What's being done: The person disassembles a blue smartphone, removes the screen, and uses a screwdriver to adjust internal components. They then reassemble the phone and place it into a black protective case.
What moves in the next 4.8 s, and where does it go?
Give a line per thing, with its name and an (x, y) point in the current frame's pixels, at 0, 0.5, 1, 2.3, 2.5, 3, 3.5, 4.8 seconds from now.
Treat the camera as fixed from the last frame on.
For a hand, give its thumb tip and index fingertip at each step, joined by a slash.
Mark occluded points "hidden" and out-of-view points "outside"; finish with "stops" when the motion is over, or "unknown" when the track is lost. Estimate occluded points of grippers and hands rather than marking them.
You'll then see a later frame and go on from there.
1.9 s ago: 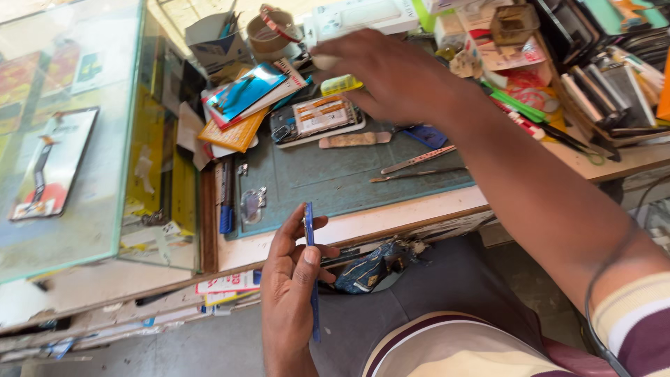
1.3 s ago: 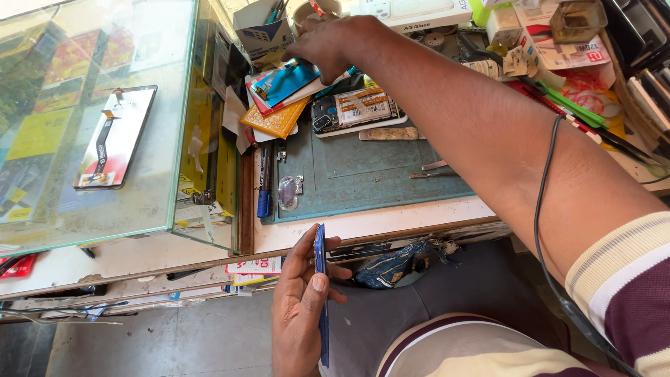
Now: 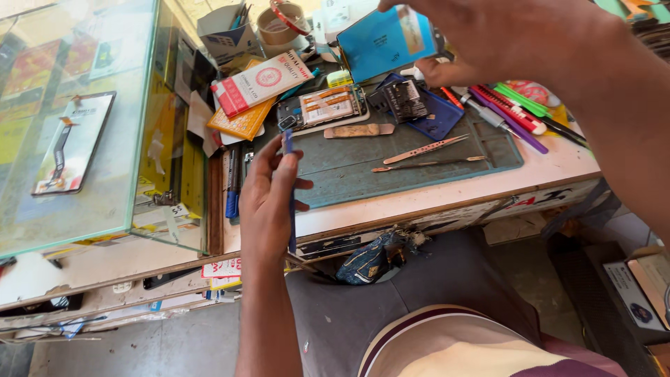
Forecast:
blue smartphone frame: (290, 191) (333, 173) (331, 174) (300, 194) stops
blue-backed phone screen: hidden (423, 73) (422, 110) (419, 150) (418, 150) (415, 151) (422, 159) (514, 137)
left hand: (294, 162)/(283, 142) (352, 186)/(337, 138) (360, 186)/(333, 124) (362, 164)/(354, 160) (363, 165)/(349, 158) (360, 164)/(346, 158) (354, 164)/(364, 159) (335, 173)/(320, 145)

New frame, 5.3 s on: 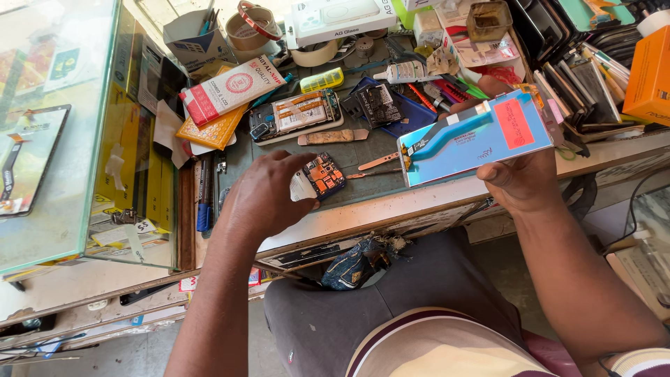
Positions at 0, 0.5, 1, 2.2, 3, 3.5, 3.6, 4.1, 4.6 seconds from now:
blue smartphone frame: (301, 186) (292, 182) (316, 194) (340, 203) (342, 205) (346, 203) (344, 201) (344, 199) (339, 197)
blue-backed phone screen: (474, 138) (464, 142) (418, 177) (446, 151) (483, 105) (488, 109) (494, 104) (488, 111) (468, 139)
left hand: (314, 206)/(311, 154) (278, 193)/(290, 151) (299, 212)/(310, 166) (334, 232)/(336, 177) (335, 231)/(335, 177) (336, 230)/(334, 176) (333, 230)/(332, 176) (335, 231)/(327, 174) (331, 230)/(322, 174)
right hand: (486, 170)/(485, 86) (480, 171)/(481, 81) (428, 204)/(414, 123) (448, 183)/(426, 102) (498, 118)/(470, 61) (509, 112)/(477, 63) (511, 108)/(480, 61) (501, 120)/(480, 66) (480, 148)/(457, 85)

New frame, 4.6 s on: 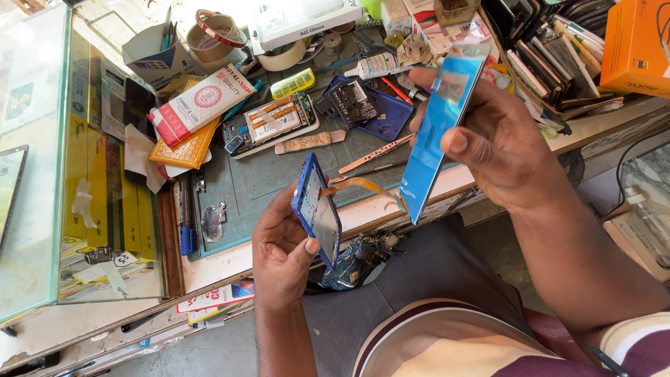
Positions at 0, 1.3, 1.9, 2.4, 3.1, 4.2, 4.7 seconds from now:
blue smartphone frame: (317, 210) (357, 226) (351, 233) (349, 232) (350, 243) (316, 241) (319, 237)
blue-backed phone screen: (441, 136) (446, 153) (435, 146) (413, 166) (410, 176) (381, 195) (373, 193)
phone circuit board with copper shields: hidden (375, 197) (367, 201) (355, 200) (353, 207) hidden (285, 227)
left hand: (316, 243)/(301, 184) (382, 254)/(345, 186) (379, 254)/(337, 190) (379, 244)/(325, 190) (377, 258)/(325, 186) (311, 254)/(296, 181) (311, 243)/(304, 182)
right hand: (452, 146)/(424, 78) (459, 155)/(413, 103) (451, 147)/(398, 99) (427, 161)/(375, 122) (426, 177)/(386, 115) (392, 214)/(366, 139) (378, 216)/(355, 140)

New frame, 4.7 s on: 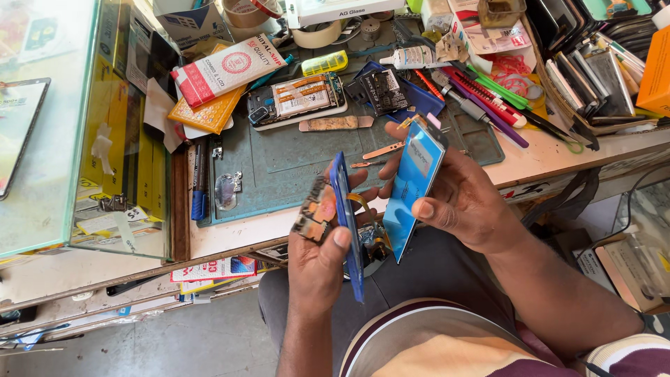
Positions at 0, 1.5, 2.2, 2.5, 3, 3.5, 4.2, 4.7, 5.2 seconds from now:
blue smartphone frame: (349, 225) (367, 228) (368, 230) (367, 228) (338, 229) (332, 225) stops
blue-backed phone screen: (412, 188) (407, 206) (400, 208) (396, 210) (393, 209) (380, 213) (376, 215) (376, 215) (371, 218)
phone circuit board with copper shields: (315, 210) (334, 215) (334, 217) (333, 217) (310, 218) (302, 217) stops
left hand: (346, 229)/(336, 168) (387, 225)/(338, 171) (386, 224)/(341, 173) (380, 225)/(340, 176) (328, 228)/(337, 184) (322, 229)/(320, 180) (318, 229)/(316, 183) (317, 232)/(313, 184) (323, 234)/(309, 182)
right hand: (419, 211)/(397, 134) (422, 217)/(389, 158) (403, 232)/(383, 176) (398, 231)/(380, 176) (400, 218)/(374, 159) (384, 228)/(362, 163) (376, 236)/(362, 164) (377, 233)/(361, 163) (372, 239)/(357, 166)

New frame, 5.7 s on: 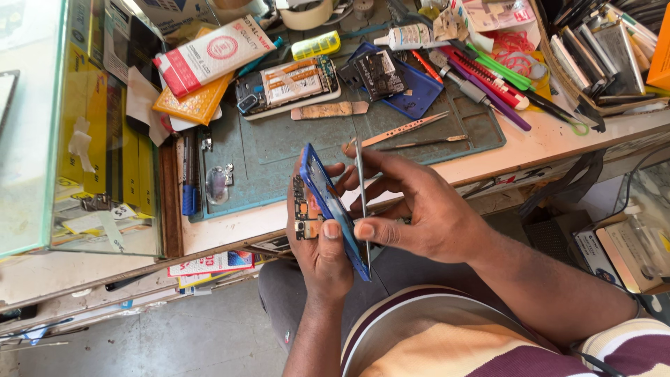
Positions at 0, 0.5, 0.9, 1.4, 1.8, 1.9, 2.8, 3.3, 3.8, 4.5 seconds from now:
blue smartphone frame: (334, 212) (344, 215) (351, 226) (378, 284) (398, 295) (400, 297) (405, 293) (394, 285) stops
blue-backed phone screen: (362, 204) (363, 208) (368, 223) (392, 278) (409, 289) (415, 291) (423, 300) (414, 291) (412, 292) (404, 292)
phone circuit board with copper shields: (306, 209) (318, 215) (334, 223) (365, 274) (374, 283) (375, 284) (376, 283) (373, 275) stops
left hand: (330, 225)/(305, 160) (340, 229)/(315, 160) (344, 232)/(333, 171) (370, 283)/(368, 234) (425, 319)/(383, 243) (427, 321)/(387, 243) (417, 335)/(400, 249) (406, 325)/(398, 245) (403, 335)/(400, 243) (400, 332)/(401, 248)
right hand: (363, 234)/(350, 149) (362, 242)/(362, 129) (364, 249)/(364, 149) (385, 302)/(391, 223) (408, 309)/(401, 241) (415, 309)/(408, 243) (435, 258)/(428, 268) (428, 250)/(426, 260) (422, 257)/(423, 267) (426, 260)/(418, 253)

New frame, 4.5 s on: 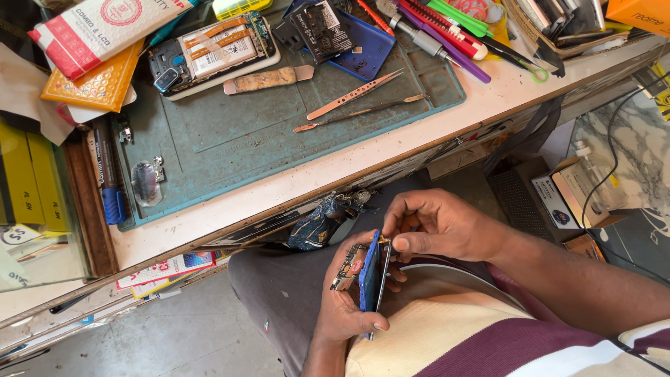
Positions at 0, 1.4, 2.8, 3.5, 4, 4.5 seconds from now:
blue smartphone frame: (371, 276) (376, 259) (289, 202) (313, 158) (334, 124) (310, 162)
blue-backed phone screen: (382, 281) hidden (297, 197) hidden hidden hidden
phone circuit board with copper shields: (349, 268) (349, 263) (255, 200) (285, 161) (315, 118) (289, 141)
left hand: (381, 328)/(375, 232) (410, 287)/(362, 221) (253, 182)/(294, 166) (348, 145)/(267, 125) (371, 110)/(251, 102) (258, 161)/(243, 129)
right hand: (400, 244)/(392, 236) (403, 238)/(388, 205) (350, 251)/(352, 233) (361, 249)/(350, 197) (366, 207)/(353, 164) (368, 202)/(345, 171)

